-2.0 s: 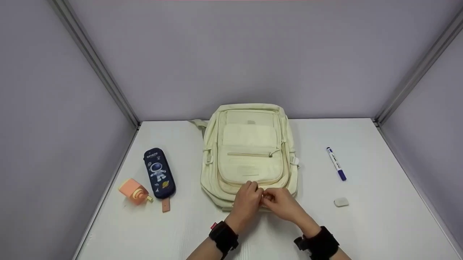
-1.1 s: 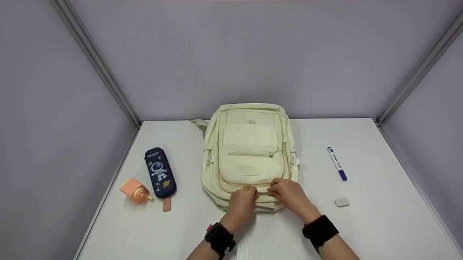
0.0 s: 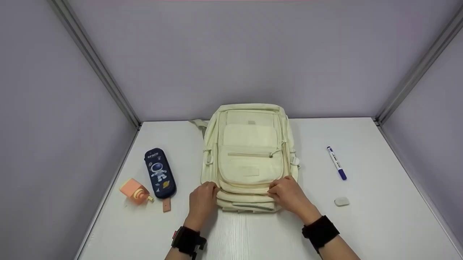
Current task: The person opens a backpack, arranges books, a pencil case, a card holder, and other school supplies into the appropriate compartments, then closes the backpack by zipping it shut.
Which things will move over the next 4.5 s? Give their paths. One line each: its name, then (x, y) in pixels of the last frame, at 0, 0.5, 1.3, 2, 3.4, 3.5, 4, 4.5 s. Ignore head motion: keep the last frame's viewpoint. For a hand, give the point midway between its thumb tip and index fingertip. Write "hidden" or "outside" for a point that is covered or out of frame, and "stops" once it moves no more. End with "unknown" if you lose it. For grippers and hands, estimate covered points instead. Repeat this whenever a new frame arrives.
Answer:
left hand: (217, 190) (221, 186) (218, 188) (211, 170) (211, 148) (211, 147) (212, 148) (219, 150)
right hand: (267, 195) (258, 195) (252, 193) (254, 192) (254, 191) (254, 191) (253, 190) (252, 185)

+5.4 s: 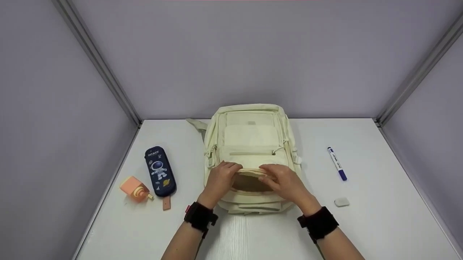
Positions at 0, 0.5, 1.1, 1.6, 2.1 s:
cream backpack: (252, 157) (252, 161) (253, 168) stops
left hand: (240, 170) (238, 167) (233, 152) (218, 152) (180, 159)
right hand: (259, 174) (277, 170) (277, 156) (275, 140) (277, 135)

